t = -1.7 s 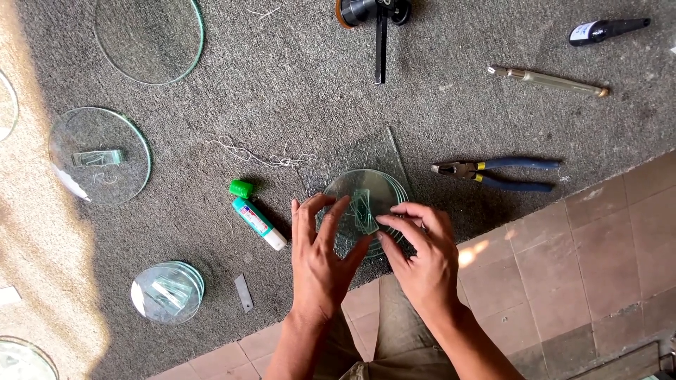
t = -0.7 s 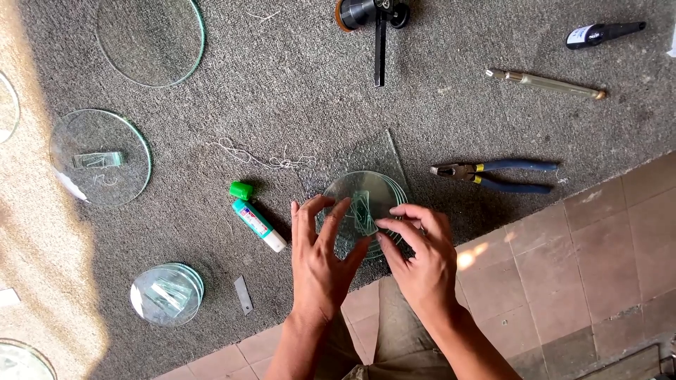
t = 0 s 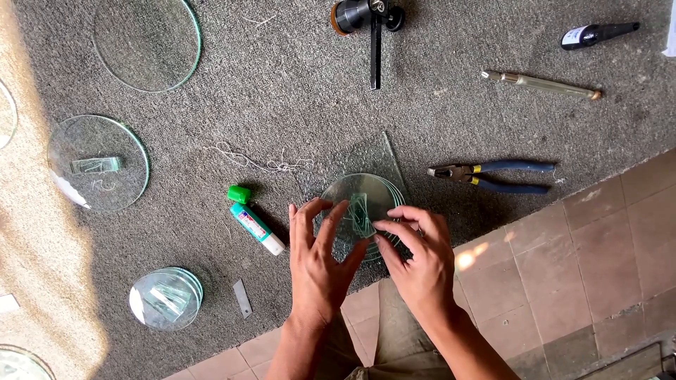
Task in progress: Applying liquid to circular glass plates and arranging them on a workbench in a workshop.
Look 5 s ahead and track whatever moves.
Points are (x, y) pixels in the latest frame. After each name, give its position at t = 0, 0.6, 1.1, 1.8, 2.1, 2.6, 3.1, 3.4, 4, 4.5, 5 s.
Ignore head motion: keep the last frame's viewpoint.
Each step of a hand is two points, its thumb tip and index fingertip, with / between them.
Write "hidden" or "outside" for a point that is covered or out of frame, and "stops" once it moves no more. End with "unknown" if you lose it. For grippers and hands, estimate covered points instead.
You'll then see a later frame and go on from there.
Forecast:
left hand: (368, 234)/(343, 202) (368, 235)/(344, 200) (365, 244)/(338, 200) (303, 291)/(282, 262) (306, 322)/(303, 299) (327, 323)/(313, 287) (336, 328)/(317, 290) (343, 328)/(321, 290) (327, 318)/(325, 284) (342, 276)/(304, 235) (364, 246)/(336, 195)
right hand: (378, 236)/(379, 223) (378, 236)/(379, 223) (378, 237)/(380, 222) (439, 243)/(440, 222) (429, 244)/(441, 213) (433, 241)/(446, 208) (425, 248)/(445, 206) (425, 258)/(442, 211) (422, 262)/(434, 210) stops

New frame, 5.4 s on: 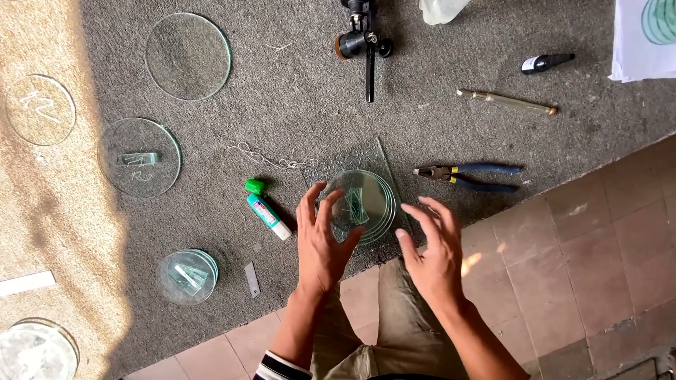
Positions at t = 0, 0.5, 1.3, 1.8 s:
right hand: (402, 231)/(404, 208) (373, 225)/(372, 206) stops

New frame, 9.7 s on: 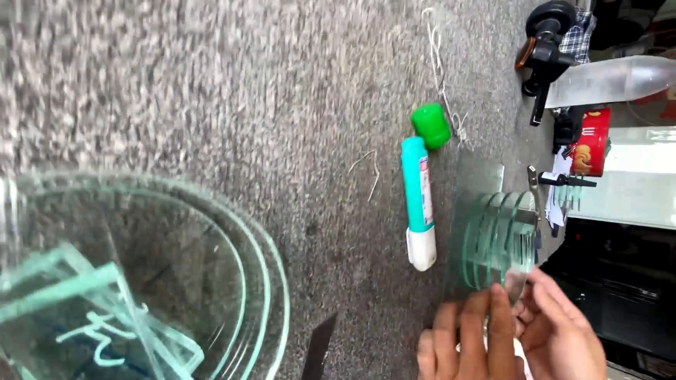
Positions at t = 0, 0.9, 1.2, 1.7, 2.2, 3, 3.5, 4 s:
left hand: (505, 317)/(497, 289) (431, 371)/(458, 361) (416, 341)/(462, 370) (423, 350)/(464, 365) (391, 321)/(458, 355) (428, 348)/(453, 344) outside/(438, 369) outside
right hand: (535, 290)/(522, 271) (557, 197)/(538, 195) (561, 186)/(533, 183) (546, 193)/(519, 191) (530, 216)/(511, 212) (524, 215)/(501, 215) (531, 228)/(512, 230) (522, 227)/(502, 231)

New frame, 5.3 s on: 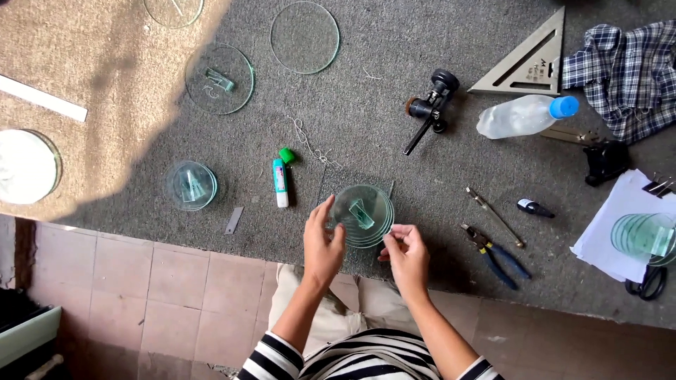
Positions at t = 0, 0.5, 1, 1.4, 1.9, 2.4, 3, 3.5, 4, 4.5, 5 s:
left hand: (340, 225)/(333, 196) (345, 238)/(344, 198) (351, 234)/(346, 198) (351, 236)/(345, 200) (350, 235)/(344, 198) (352, 236)/(346, 199) (353, 235)/(346, 200) stops
right hand: (387, 237)/(390, 230) (385, 239)/(385, 237) (387, 237)/(386, 235) (388, 235)/(387, 235) (385, 231)/(385, 229) (383, 228)/(382, 227) (383, 228)/(383, 227) (369, 227)/(372, 217) (367, 228)/(368, 217) stops

